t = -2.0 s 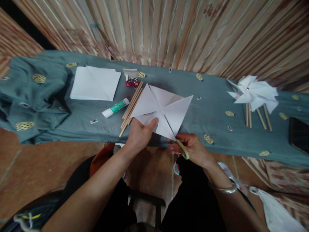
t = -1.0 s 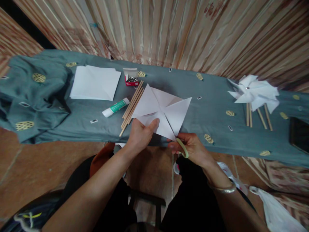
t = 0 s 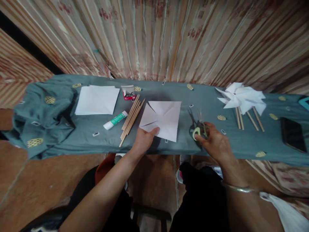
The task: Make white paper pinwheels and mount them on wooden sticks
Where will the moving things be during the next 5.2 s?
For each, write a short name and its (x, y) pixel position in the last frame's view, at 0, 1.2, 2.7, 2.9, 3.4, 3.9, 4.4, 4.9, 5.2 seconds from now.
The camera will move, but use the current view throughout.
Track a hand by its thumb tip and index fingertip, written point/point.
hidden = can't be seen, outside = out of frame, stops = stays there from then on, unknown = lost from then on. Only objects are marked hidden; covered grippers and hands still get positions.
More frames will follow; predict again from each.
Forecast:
green and white glue stick: (116, 120) (116, 120) (116, 120) (116, 120) (114, 122) (140, 112) (168, 131) (173, 128) (176, 124)
white glue stick cap: (108, 126) (108, 126) (108, 126) (108, 126) (108, 126) (132, 106) (159, 131) (162, 131) (161, 129)
left hand: (160, 127)/(157, 122) (160, 135)/(165, 131) stops
right hand: (196, 134)/(203, 124) (168, 116)/(168, 114) (173, 105)/(173, 102) (157, 106)/(156, 105) (121, 120)/(117, 120) (138, 120)/(138, 117) (169, 133)/(169, 132) (168, 130)/(168, 124) (172, 124)/(171, 123)

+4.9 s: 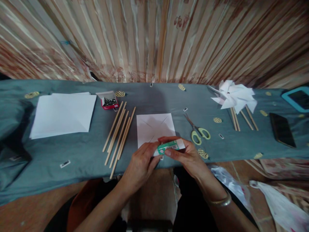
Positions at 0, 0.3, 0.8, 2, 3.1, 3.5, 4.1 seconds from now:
green and white glue stick: (169, 146) (172, 141) (174, 138) (173, 128) (168, 123) (168, 123) (164, 124)
left hand: (161, 155)/(162, 145) (160, 152)/(161, 141) (154, 149)/(158, 139) (149, 145)/(158, 138) stops
right hand: (163, 152)/(163, 142) (167, 143)/(165, 139) (175, 132)/(173, 136) (164, 131)/(168, 125) (160, 129)/(162, 125) (159, 130)/(163, 127) (157, 130)/(161, 128)

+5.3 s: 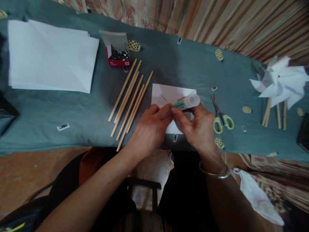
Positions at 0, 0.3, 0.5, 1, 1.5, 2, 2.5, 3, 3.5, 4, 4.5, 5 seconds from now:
green and white glue stick: (185, 102) (185, 104) (186, 104) (186, 106) (188, 107) (188, 104) (189, 102) (189, 103) (188, 104) (189, 105) (223, 101) (198, 117)
left hand: (166, 122)/(173, 115) (167, 122)/(173, 116) (166, 122)/(173, 116) (163, 123)/(173, 117) (162, 124)/(172, 117) (163, 123)/(173, 116) (163, 124)/(172, 117) (165, 124)/(173, 117) (164, 124)/(173, 117) (165, 124)/(173, 117) (165, 121)/(175, 110) (169, 132)/(170, 109)
right hand: (173, 109)/(177, 105) (174, 109)/(177, 105) (175, 109)/(178, 105) (176, 111)/(177, 104) (178, 112)/(177, 104) (178, 110)/(178, 103) (178, 109)/(180, 103) (179, 109)/(181, 103) (178, 110)/(179, 103) (178, 111)/(180, 105) (217, 99)/(213, 102) (201, 115)/(191, 113)

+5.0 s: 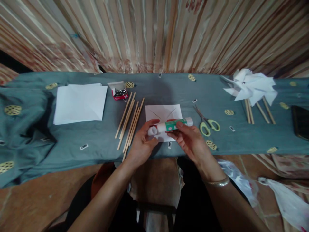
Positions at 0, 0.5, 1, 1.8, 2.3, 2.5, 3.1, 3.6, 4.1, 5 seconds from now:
green and white glue stick: (174, 124) (165, 131) (165, 131) (155, 137) (151, 140) (146, 138) (107, 129) (102, 133) stops
white glue stick cap: (153, 131) (150, 137) (150, 136) hidden hidden hidden hidden (91, 140) stops
left hand: (160, 140)/(160, 123) (157, 143)/(157, 125) (157, 141)/(158, 126) (149, 145)/(153, 132) (146, 149)/(151, 138) (140, 147)/(144, 136) (115, 138)/(111, 125) (162, 144)/(165, 133) (165, 143)/(167, 139) (163, 145)/(168, 142)
right hand: (176, 123)/(172, 122) (166, 132)/(165, 129) (163, 134)/(164, 130) (153, 141)/(154, 137) (147, 145)/(147, 143) (150, 144)/(150, 139) (179, 142)/(177, 131) (179, 143)/(178, 133) (181, 140)/(178, 133) (183, 135)/(180, 135)

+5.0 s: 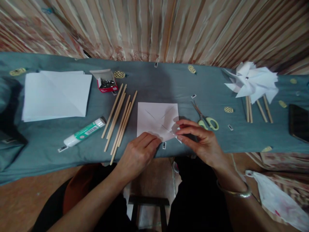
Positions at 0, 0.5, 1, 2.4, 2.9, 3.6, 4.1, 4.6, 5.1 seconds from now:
white paper square with diagonal cuts: (158, 121) (159, 122) (158, 121) (158, 121) (158, 121) (159, 123) (158, 122) (157, 121) (158, 133)
left hand: (157, 146)/(162, 142) (160, 149)/(165, 141) (161, 149)/(166, 143) (162, 150)/(166, 142) (162, 150)/(165, 142) (161, 149)/(165, 145) (160, 148)/(166, 141) (148, 143)/(156, 135) (143, 150)/(155, 141)
right hand: (179, 136)/(176, 135) (168, 131)/(168, 121) (164, 129)/(162, 120) (163, 130)/(160, 121) (163, 132)/(155, 125) (169, 137)/(160, 125) (177, 113)/(179, 98) (178, 114)/(173, 104) (181, 130)/(178, 121)

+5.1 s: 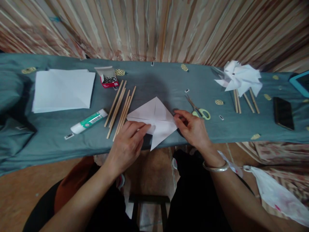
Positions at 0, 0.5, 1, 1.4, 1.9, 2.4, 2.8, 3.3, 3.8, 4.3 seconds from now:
left hand: (141, 134)/(152, 126) (159, 146)/(162, 140) (155, 146)/(159, 143) (154, 148)/(159, 143) stops
right hand: (176, 118)/(173, 111) (176, 130)/(171, 123) (172, 137)/(166, 134) (166, 134)/(165, 135) (162, 131)/(162, 133) (163, 130)/(162, 133) (163, 130)/(162, 132) (163, 129)/(162, 132) (163, 131)/(155, 131) (160, 134)/(152, 130)

